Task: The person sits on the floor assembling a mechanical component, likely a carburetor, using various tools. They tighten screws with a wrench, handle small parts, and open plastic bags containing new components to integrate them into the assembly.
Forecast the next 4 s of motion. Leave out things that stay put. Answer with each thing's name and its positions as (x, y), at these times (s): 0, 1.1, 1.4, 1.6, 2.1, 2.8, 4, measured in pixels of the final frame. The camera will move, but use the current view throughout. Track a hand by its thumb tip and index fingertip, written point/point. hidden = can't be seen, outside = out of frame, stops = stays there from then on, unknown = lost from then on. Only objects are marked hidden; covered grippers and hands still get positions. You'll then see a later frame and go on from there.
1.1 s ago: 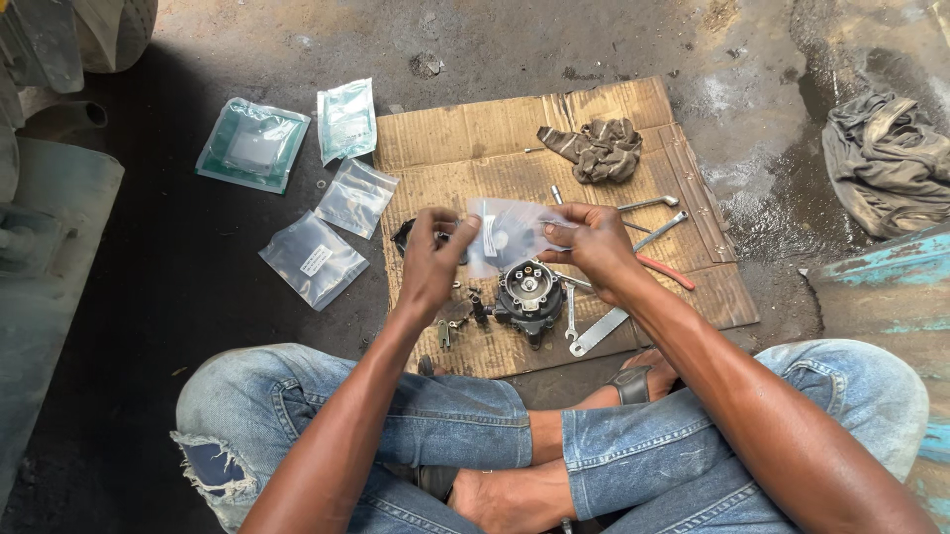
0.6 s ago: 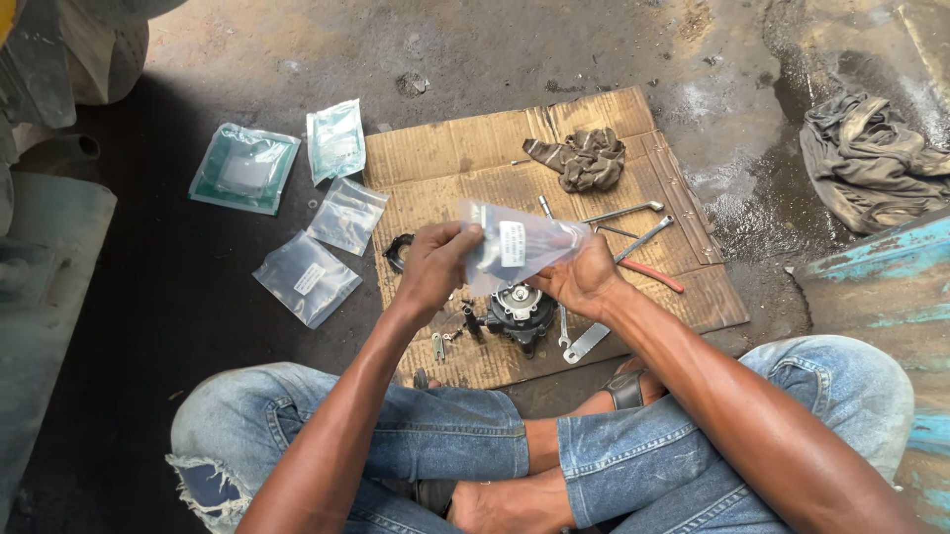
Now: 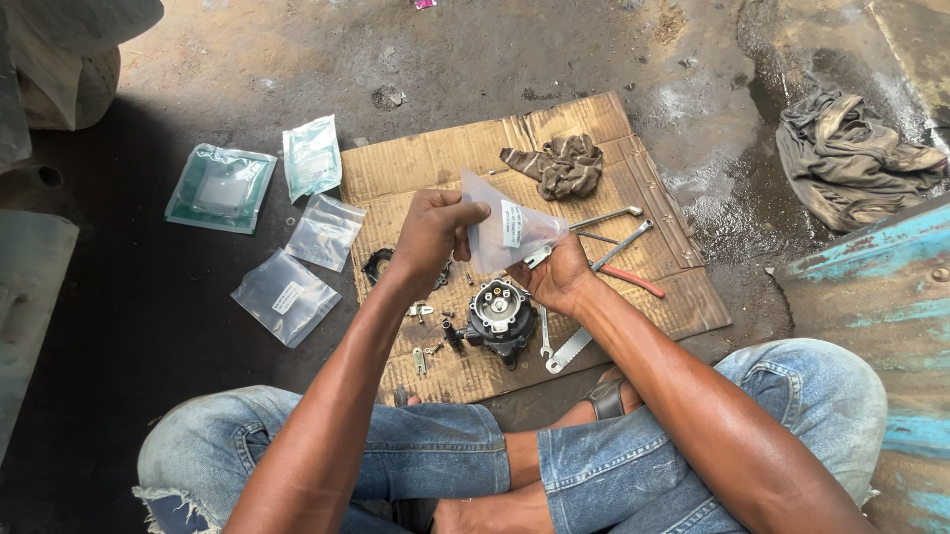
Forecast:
clear plastic bag with white label: (508, 228) (510, 234) (514, 244) (491, 240) (470, 240) (410, 214) (475, 222)
black rubber diaphragm disc: (508, 233) (510, 234) (511, 247) (491, 241) (484, 237) (521, 226) (475, 227)
left hand: (485, 207)/(484, 229) (468, 219)/(469, 231) (470, 229)/(478, 241) (447, 229)/(450, 242) (420, 246)/(424, 256) (386, 212)/(380, 224) (431, 251)/(435, 265)
right hand: (536, 219)/(506, 224) (553, 224)/(502, 228) (526, 243)/(494, 232) (517, 247)/(506, 236) (510, 241)/(535, 233) (540, 236)/(540, 240) (505, 222)/(522, 233)

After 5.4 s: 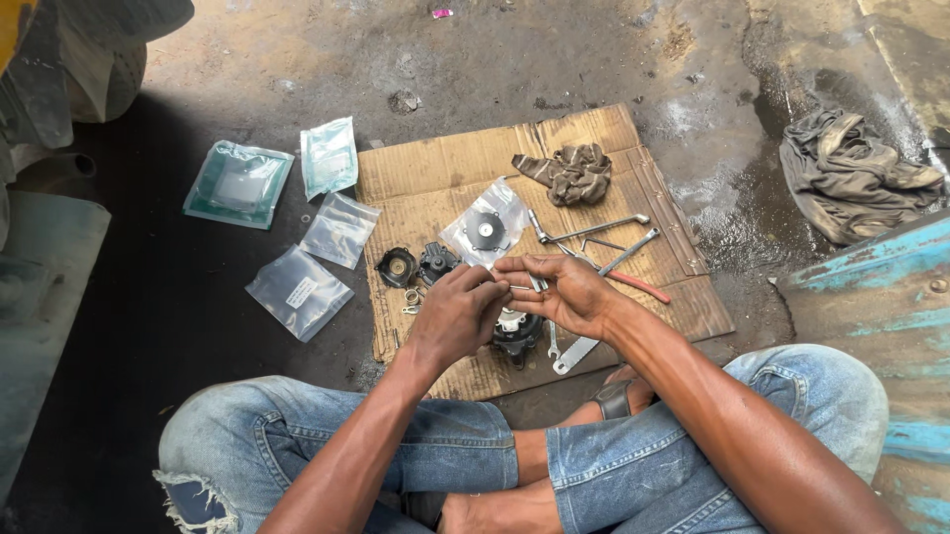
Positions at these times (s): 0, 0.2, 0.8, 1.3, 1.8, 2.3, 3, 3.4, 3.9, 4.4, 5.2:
small metal lever: (536, 283) (532, 293) (543, 278) (539, 283) (539, 285) (529, 290) (507, 269) stops
left hand: (502, 303)/(504, 293) (510, 310)/(501, 301) (501, 296)/(497, 290) (505, 292)/(500, 289) (507, 290)/(509, 280) (512, 287)/(515, 287) (497, 272)/(500, 275) stops
right hand: (529, 257)/(499, 267) (517, 268)/(491, 276) (533, 252)/(500, 261) (530, 259)/(497, 272) (530, 259)/(499, 271) (513, 261)/(491, 272) (518, 272)/(515, 273) (513, 275)/(510, 275) (508, 282)/(505, 285) stops

